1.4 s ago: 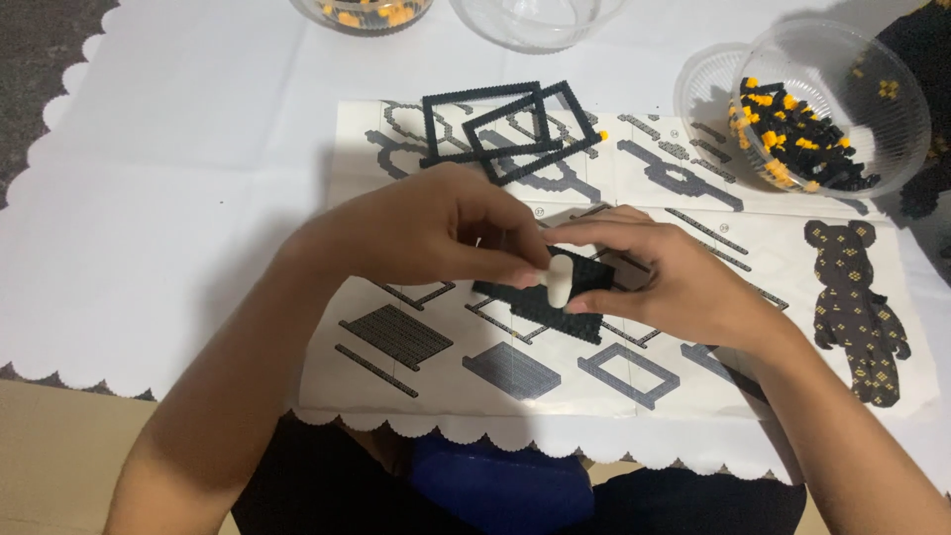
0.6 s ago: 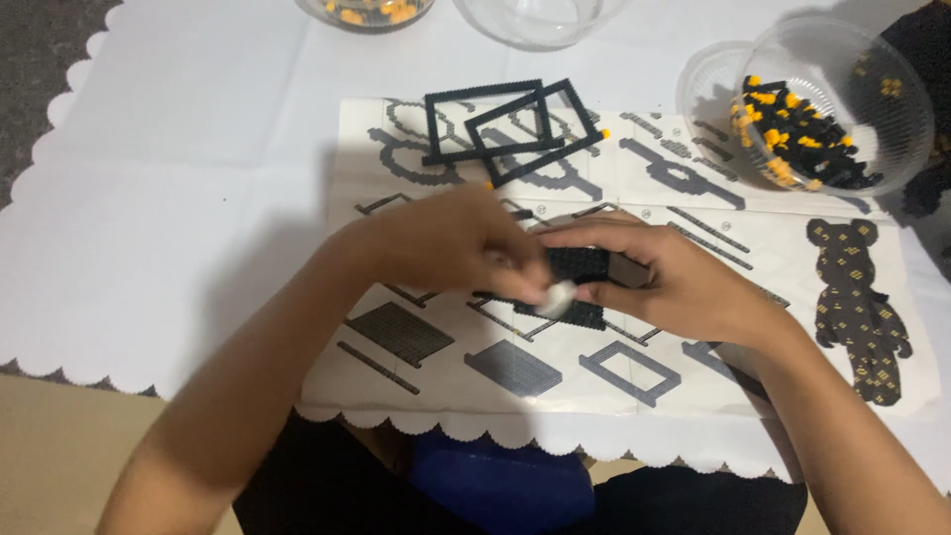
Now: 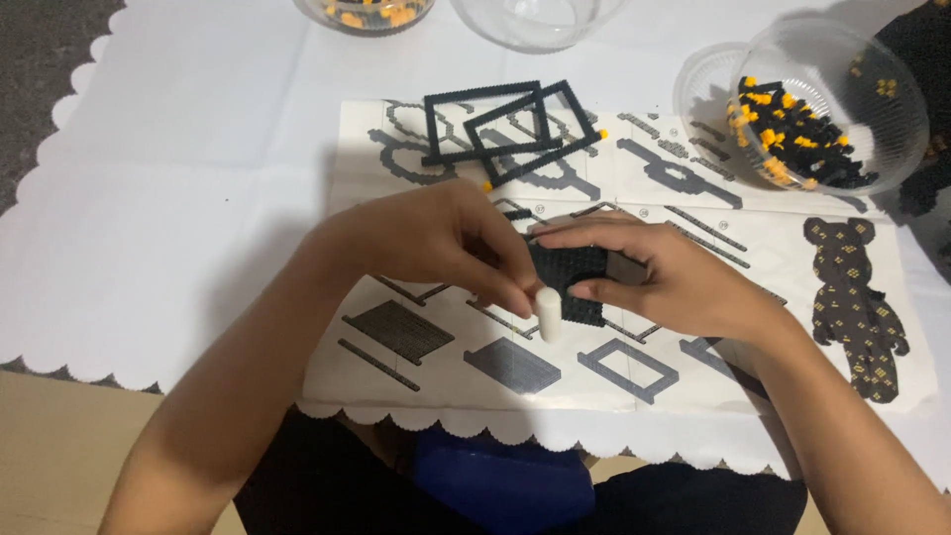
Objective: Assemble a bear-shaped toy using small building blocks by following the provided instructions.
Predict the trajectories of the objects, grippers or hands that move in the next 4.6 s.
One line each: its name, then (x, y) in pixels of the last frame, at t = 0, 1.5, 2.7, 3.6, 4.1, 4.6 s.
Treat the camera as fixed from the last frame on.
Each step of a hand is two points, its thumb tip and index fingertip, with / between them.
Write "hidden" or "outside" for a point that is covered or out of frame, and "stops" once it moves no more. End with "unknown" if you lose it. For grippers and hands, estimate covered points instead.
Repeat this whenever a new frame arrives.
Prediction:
small white mallet: (544, 309) (512, 125) (315, 188) stops
black studded block plate: (559, 275) (538, 275) (547, 269) (549, 265) (552, 198) (548, 193)
left hand: (525, 312)/(511, 322) (505, 136)/(504, 161) (521, 260)/(539, 227) (516, 258)/(526, 251) (518, 184)/(543, 150) (511, 172)/(537, 147)
right hand: (575, 293)/(535, 242) (575, 289)/(535, 241) (571, 298)/(548, 217) (576, 298)/(551, 221) (584, 267)/(566, 246) (627, 274)/(567, 234)

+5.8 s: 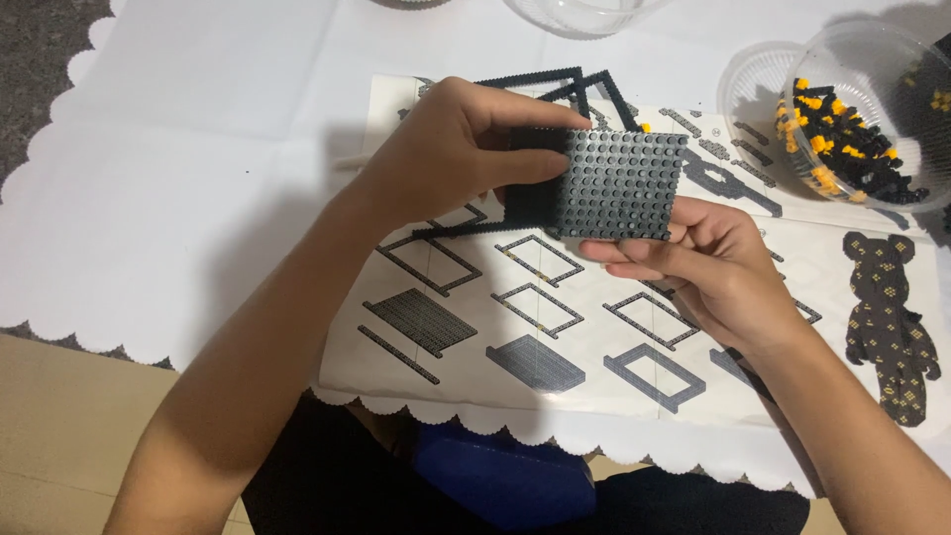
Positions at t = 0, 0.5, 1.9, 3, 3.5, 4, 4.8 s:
black studded block plate: (591, 183) (595, 187) (613, 190) (603, 165) (592, 142) stops
left hand: (560, 162)/(587, 129) (562, 168)/(589, 135) (577, 174)/(599, 140) (569, 152)/(578, 129) (555, 121)/(563, 98) stops
right hand: (635, 249)/(608, 222) (622, 256)/(606, 217) (616, 259)/(608, 229) (634, 235)/(628, 232) (654, 201)/(622, 218) (650, 212)/(646, 203) (649, 216)/(650, 203)

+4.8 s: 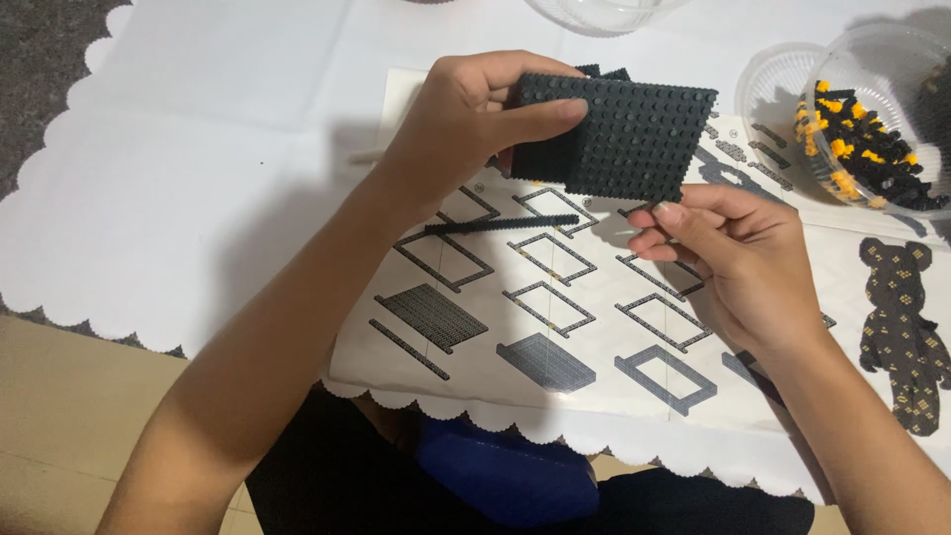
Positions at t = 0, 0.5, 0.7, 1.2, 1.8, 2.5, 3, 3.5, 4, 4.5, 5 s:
black studded block plate: (612, 137) (609, 135) (610, 136) (610, 135) (606, 134) (607, 139) (605, 139) (622, 128) (568, 69) (568, 83) (567, 83)
left hand: (578, 111)/(580, 93) (576, 107)/(581, 92) (576, 107)/(581, 92) (577, 106)/(581, 93) (576, 105)/(579, 92) (575, 111)/(581, 93) (574, 112)/(578, 96) (613, 191)/(584, 181) (584, 96)/(578, 78) (579, 110)/(571, 101) (578, 111)/(572, 94)
right hand: (663, 214)/(665, 200) (663, 213)/(657, 205) (662, 215)/(659, 206) (662, 213)/(658, 204) (666, 210)/(653, 208) (675, 209)/(655, 212) (678, 209)/(657, 222) (697, 201)/(680, 195) (937, 146)/(950, 88) (877, 154)/(880, 106) (874, 147)/(882, 108)

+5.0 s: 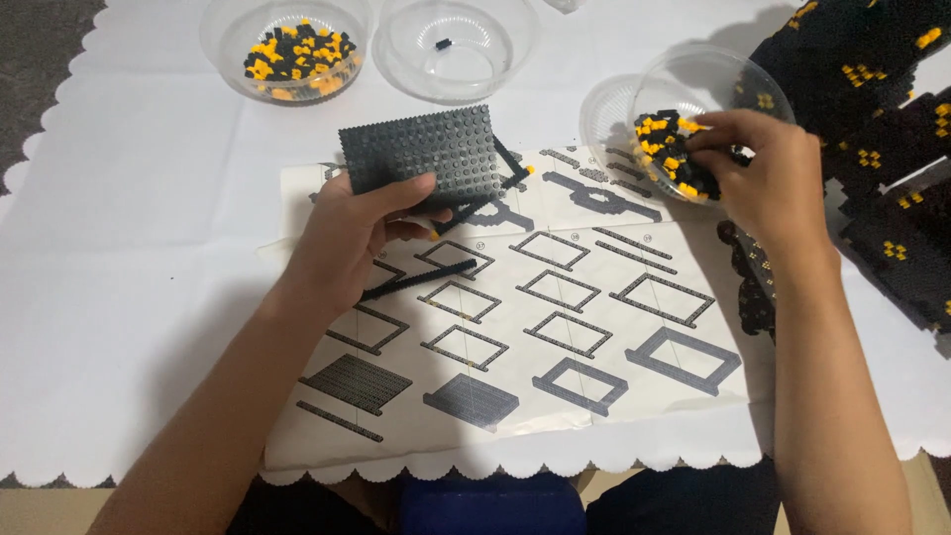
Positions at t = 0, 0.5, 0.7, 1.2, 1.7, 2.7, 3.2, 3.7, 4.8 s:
left hand: (430, 183)/(431, 166) (428, 179)/(432, 165) (426, 179)/(430, 166) (424, 175)/(422, 168) (417, 169)/(417, 167) (421, 173)/(423, 163) (440, 190)/(444, 182) (437, 190)/(438, 181) (435, 187)/(439, 176)
right hand: (699, 153)/(694, 122) (713, 146)/(704, 107) (713, 163)/(689, 127) (703, 155)/(701, 119) (703, 161)/(685, 148) (695, 120)/(693, 121) (727, 108)/(712, 97) (704, 165)/(707, 126) (748, 103)/(728, 100)

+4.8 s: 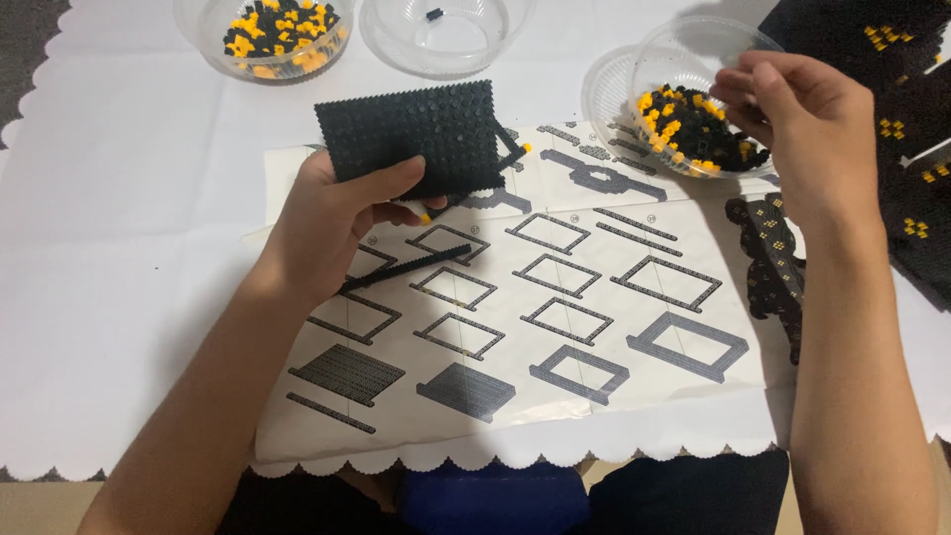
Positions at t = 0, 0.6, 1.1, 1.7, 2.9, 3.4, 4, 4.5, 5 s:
black studded block plate: (409, 143) (408, 145) (415, 149) (445, 172) (448, 177) (448, 177) (449, 176) (453, 178) (457, 178)
tiny black brick: hidden hidden (713, 83) (537, 222) stops
left hand: (421, 165)/(427, 154) (419, 170)/(426, 160) (426, 172)/(424, 165) (449, 195)/(458, 186) (452, 199)/(459, 192) (451, 199)/(460, 191) (452, 199)/(459, 187) (459, 200)/(460, 197) (463, 200)/(465, 197)
right hand: (760, 68)/(738, 65) (716, 133)/(699, 101) (716, 94)/(715, 76) (545, 243)/(541, 169) (536, 235)/(542, 180) stops

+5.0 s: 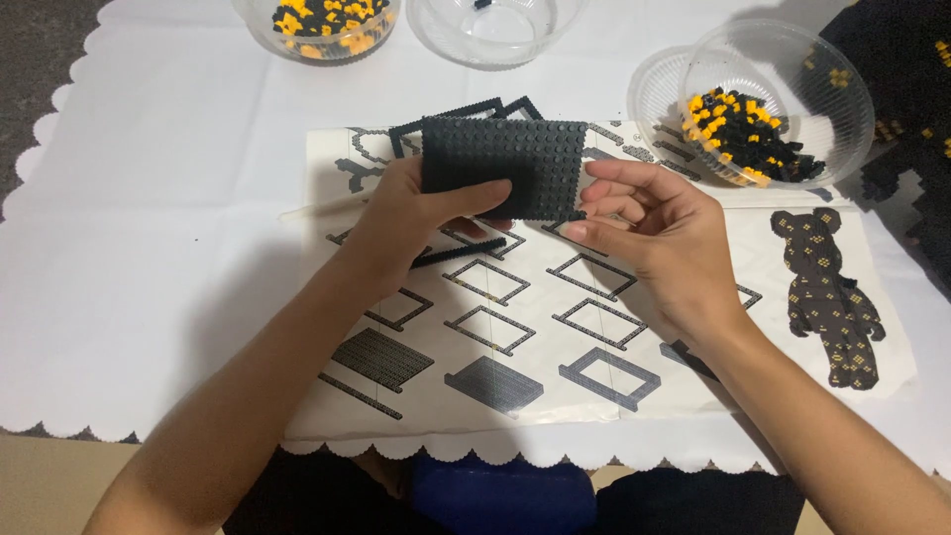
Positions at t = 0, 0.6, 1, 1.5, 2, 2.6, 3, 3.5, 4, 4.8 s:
left hand: (508, 190)/(507, 188) (503, 189)/(496, 194) (507, 193)/(498, 201) (494, 191)/(486, 193) (495, 194)/(495, 187) (494, 190)/(491, 197) (498, 184)/(499, 200) (494, 180)/(483, 206) (500, 242)/(491, 212) (502, 242)/(491, 214)
right hand: (572, 232)/(588, 173) (572, 235)/(586, 169) (575, 233)/(587, 170) (572, 226)/(573, 185) (573, 228)/(575, 189) (566, 247)/(573, 203) stops

